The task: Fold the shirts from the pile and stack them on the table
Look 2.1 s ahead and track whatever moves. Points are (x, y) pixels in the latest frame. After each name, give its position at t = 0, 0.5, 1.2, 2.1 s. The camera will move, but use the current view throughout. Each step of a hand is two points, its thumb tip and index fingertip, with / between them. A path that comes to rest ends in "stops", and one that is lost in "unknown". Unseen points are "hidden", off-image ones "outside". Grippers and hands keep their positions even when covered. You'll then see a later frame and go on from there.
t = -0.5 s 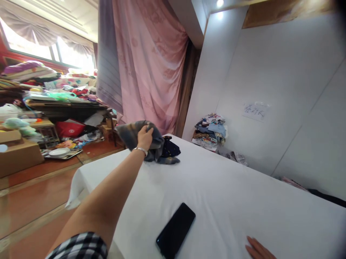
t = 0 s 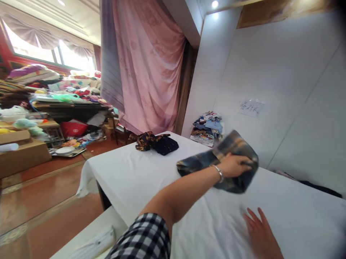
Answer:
blue-gray plaid shirt: (227, 164) (271, 212) (265, 223) (268, 216)
left hand: (249, 168)/(251, 167) (271, 224)/(273, 218) (236, 209)/(236, 204) (230, 202)/(231, 204)
right hand: (253, 223)/(257, 206) (275, 218)/(261, 217) (269, 227)/(258, 216) unknown

